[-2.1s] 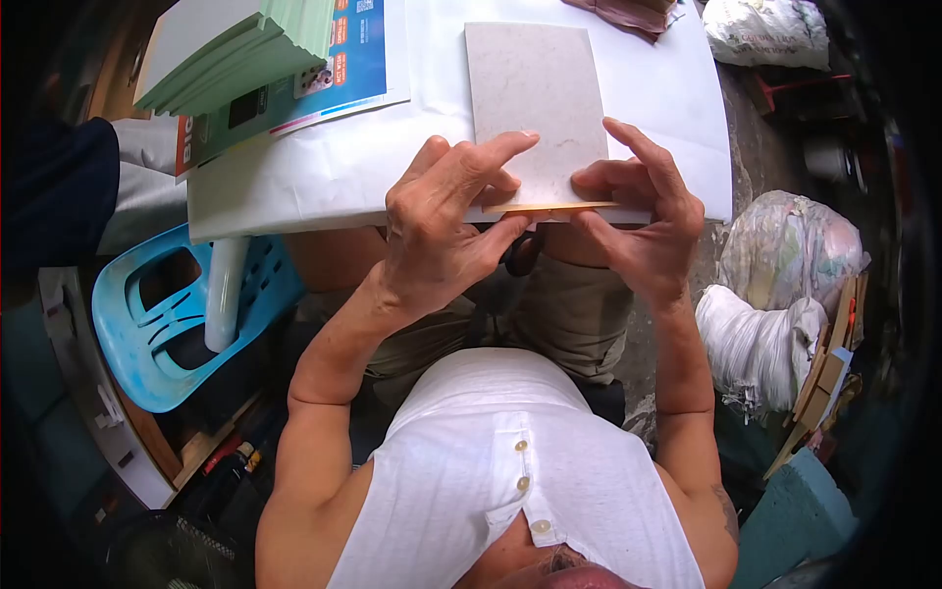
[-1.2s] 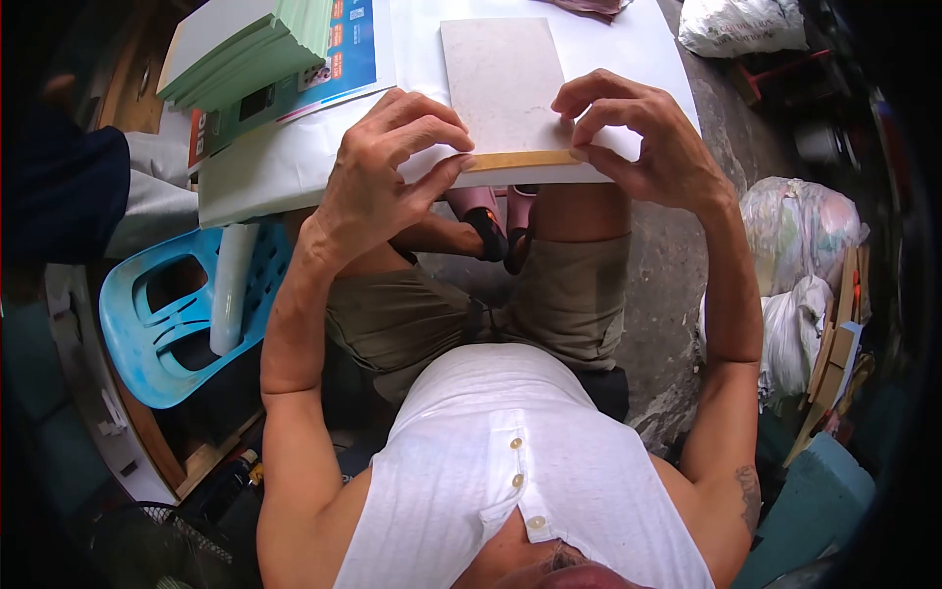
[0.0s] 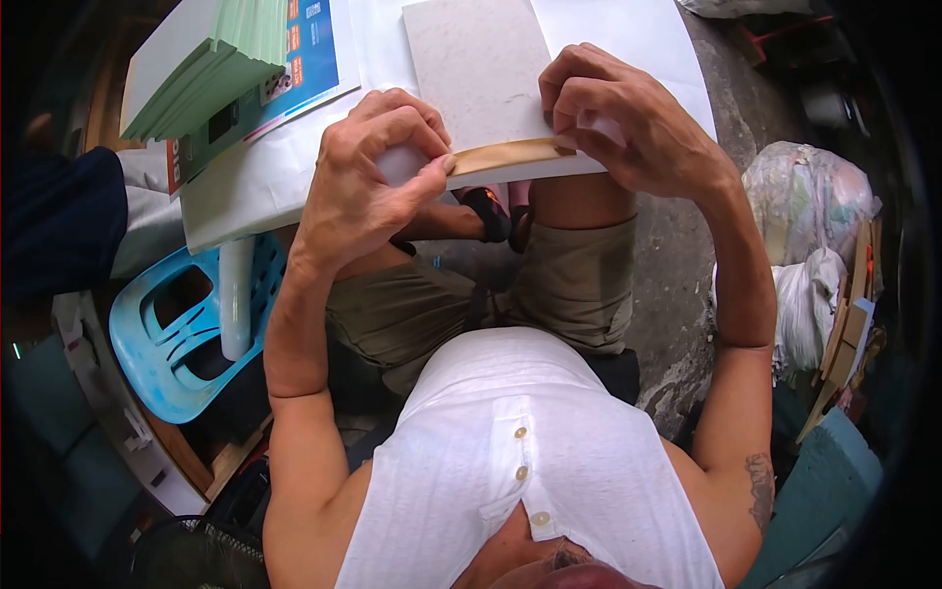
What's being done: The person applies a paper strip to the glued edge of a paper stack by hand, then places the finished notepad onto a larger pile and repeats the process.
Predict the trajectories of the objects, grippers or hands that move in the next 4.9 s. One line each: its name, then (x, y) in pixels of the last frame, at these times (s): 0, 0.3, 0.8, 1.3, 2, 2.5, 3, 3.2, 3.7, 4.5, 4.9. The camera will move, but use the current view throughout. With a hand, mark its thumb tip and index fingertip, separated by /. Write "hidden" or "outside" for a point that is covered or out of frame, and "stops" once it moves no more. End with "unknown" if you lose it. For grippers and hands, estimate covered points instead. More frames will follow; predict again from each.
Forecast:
gray-backed notepad with brown binding: (483, 78) (482, 80) (483, 79) (479, 75) (476, 68) (483, 70) (487, 68) (487, 53) (473, 84) (462, 83) (447, 84)
left hand: (442, 161)/(436, 159) (443, 161)/(428, 139) (433, 139)/(443, 120) (475, 157)/(467, 144) (471, 154)/(462, 139) (523, 143)/(476, 82) (512, 149)/(479, 85) (487, 135)/(476, 103) (545, 193)/(550, 175) (476, 203)/(474, 190) (475, 186)/(453, 159)
right hand: (571, 137)/(578, 132) (569, 127)/(570, 116) (556, 124)/(549, 111) (515, 147)/(528, 136) (521, 132)/(514, 117) (536, 134)/(530, 73) (558, 120)/(544, 69) (570, 107)/(555, 73) (585, 152)/(614, 107) (500, 192)/(496, 151) (622, 152)/(629, 119)

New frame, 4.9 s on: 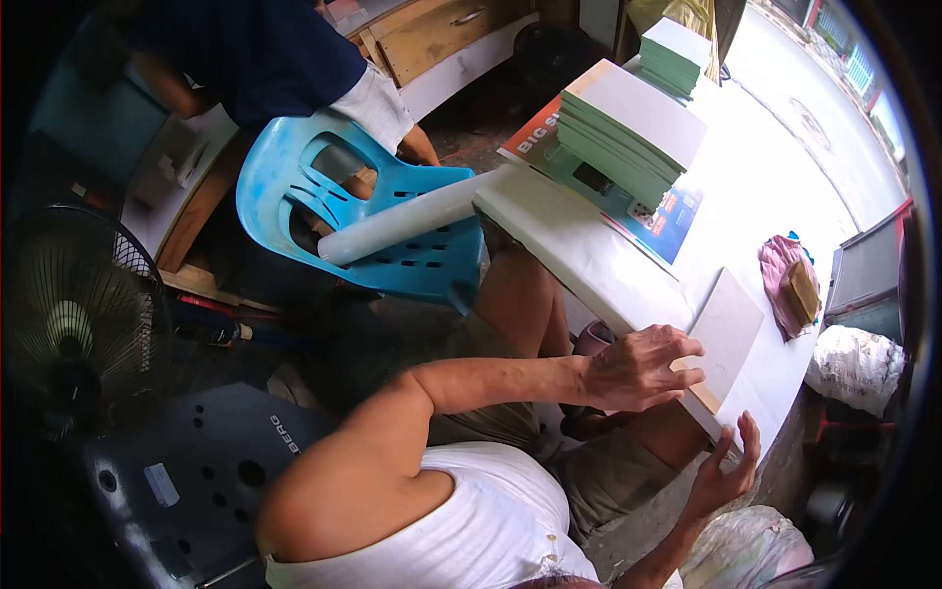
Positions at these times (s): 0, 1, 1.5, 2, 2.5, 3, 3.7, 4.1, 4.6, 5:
gray-backed notepad with brown binding: (721, 339) (722, 342) (703, 333) (632, 98) (642, 99) stops
white-covered notepad: (677, 40) (677, 40) (677, 40) (677, 40) (677, 40) (677, 40) (677, 40) (680, 43) (666, 34) (797, 143)
left hand: (680, 388)/(701, 373) (676, 372)/(705, 345) (721, 320)/(768, 302) (579, 74)/(589, 40) (587, 93)/(575, 72) (578, 99)/(559, 87) (710, 70)/(667, 18) (692, 66)/(666, 35) (682, 51)/(658, 26) (777, 167)/(788, 129)
right hand: (729, 429)/(748, 417) (712, 415)/(722, 402) (705, 374)/(719, 363) (662, 160)/(671, 125) (673, 161)/(703, 143) (672, 170)/(691, 158) (710, 253)/(731, 238) (705, 252)/(724, 246) (714, 250)/(733, 238) (788, 249)/(802, 245)

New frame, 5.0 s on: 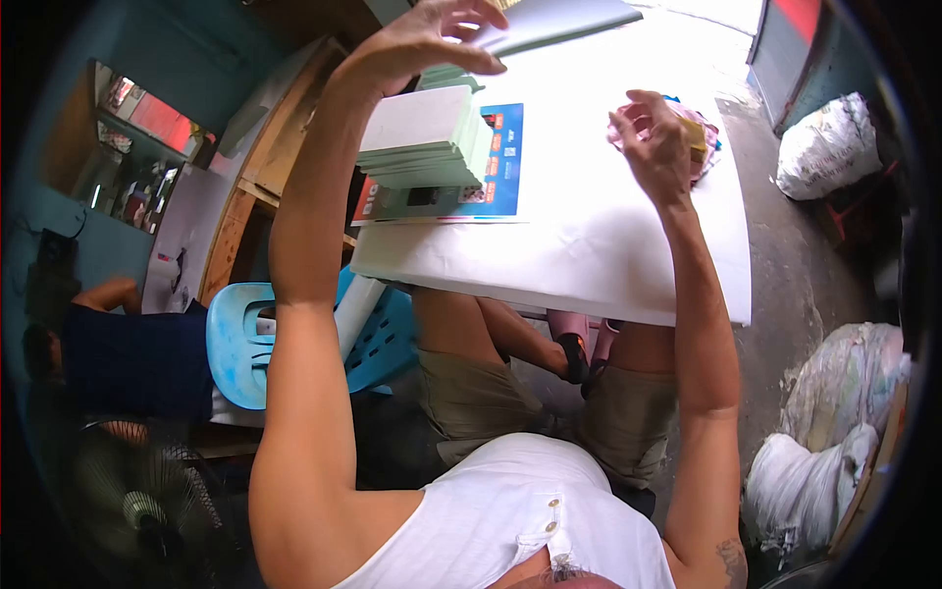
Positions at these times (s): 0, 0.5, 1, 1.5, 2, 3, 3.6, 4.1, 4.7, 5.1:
white-covered notepad: (552, 24) (631, 233) (632, 231) (653, 243) (649, 238) (627, 224) (626, 216) (634, 235) (588, 229) (596, 234)
brown paper strip: hidden hidden hidden hidden hidden hidden hidden (580, 372) (619, 331) (550, 394)
left hand: (492, 78)/(498, 32) (605, 281)/(631, 220) (620, 281)/(635, 228) (633, 285)/(640, 240) (632, 265)/(628, 238) (622, 238)/(632, 210) (619, 234)/(635, 197) (598, 222)/(592, 184) (562, 285)/(549, 256) (544, 360)/(570, 356)
right hand: (614, 115)/(629, 98) (701, 216)/(714, 201) (713, 215)/(722, 199) (716, 216)/(725, 201) (705, 214)/(716, 202) (607, 279)/(609, 259) (615, 272)/(603, 255) (598, 323)/(606, 300) (631, 281)/(634, 264) (593, 367)/(579, 351)

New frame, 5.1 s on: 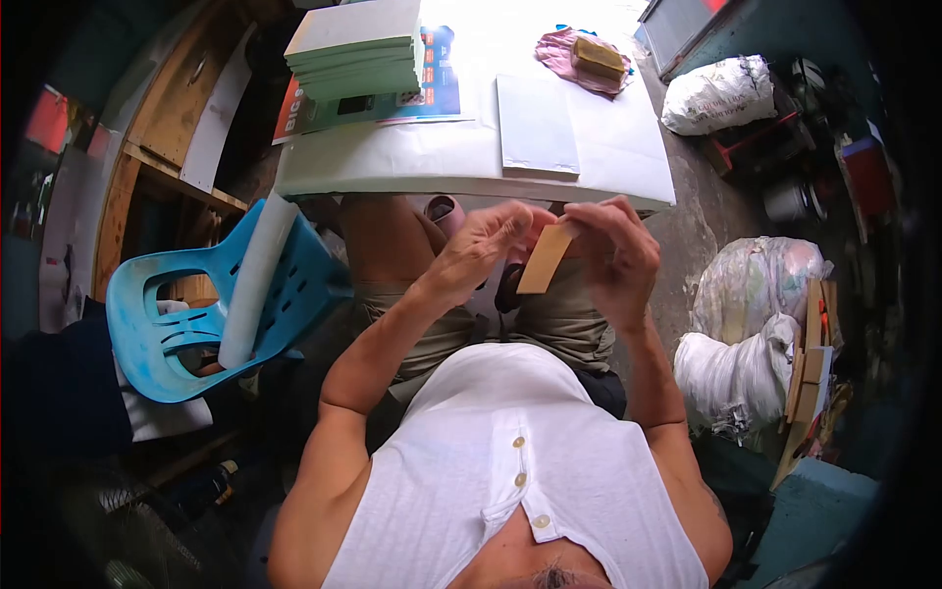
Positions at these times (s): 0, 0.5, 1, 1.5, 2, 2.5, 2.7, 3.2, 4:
brown paper strip: (545, 259) (560, 277) (600, 92) (608, 55) (602, 58) (603, 63) (606, 64) (627, 79) (637, 38)
left hand: (538, 222)/(549, 225) (573, 265)/(570, 258) (615, 84)/(604, 80) (599, 36)/(585, 39) (607, 73)/(602, 46) (624, 106)/(611, 60) (621, 102)/(612, 64) (616, 96)/(609, 62) (649, 30)/(634, 31)
right hand: (579, 227)/(574, 206) (601, 264)/(599, 259) (637, 95)/(634, 97) (636, 66)/(634, 74) (626, 70)/(621, 79) (626, 73)/(621, 81) (624, 73)/(618, 81) (650, 92)/(644, 98) (644, 77)/(645, 76)

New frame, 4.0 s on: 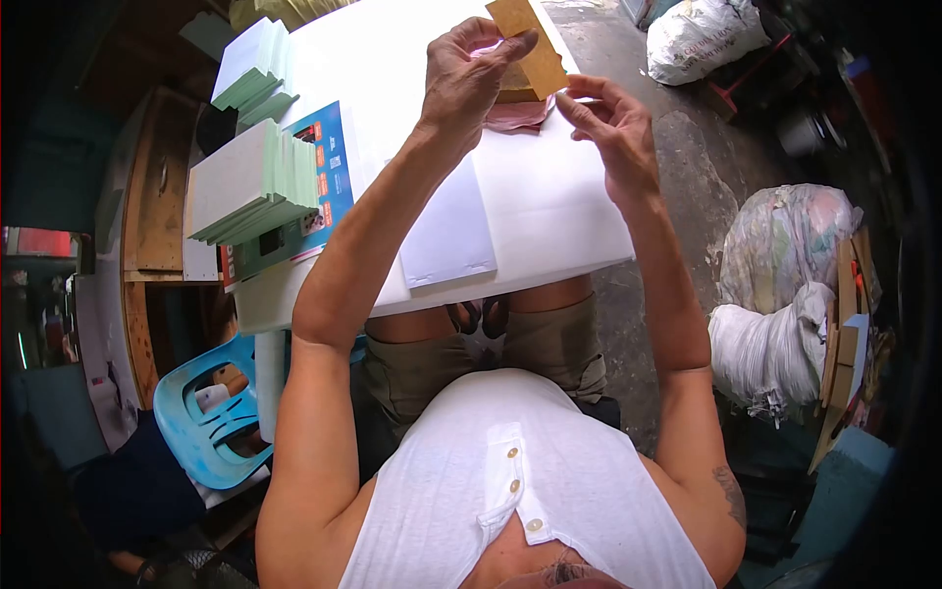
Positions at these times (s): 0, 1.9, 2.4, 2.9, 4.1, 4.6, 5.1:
brown paper strip: (530, 46) hidden hidden (561, 316) (526, 346) (455, 308) (455, 304)

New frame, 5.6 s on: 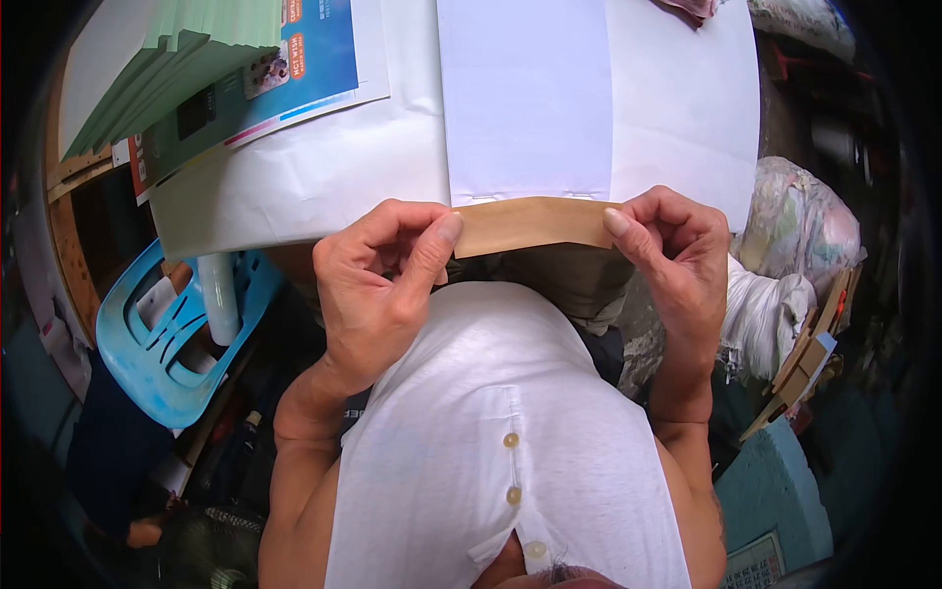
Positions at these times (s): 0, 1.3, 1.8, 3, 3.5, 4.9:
brown paper strip: (533, 224) (530, 219) (529, 218) (534, 217) (535, 215) (533, 202)
left hand: (455, 224)/(456, 227) (451, 210)/(443, 220) (458, 210)/(450, 221) (462, 203)/(453, 217) (465, 201)/(453, 216) (457, 189)/(421, 193)
right hand: (608, 216)/(612, 232) (603, 201)/(607, 234) (604, 200)/(609, 233) (606, 197)/(615, 232) (606, 198)/(612, 230) (640, 186)/(651, 201)

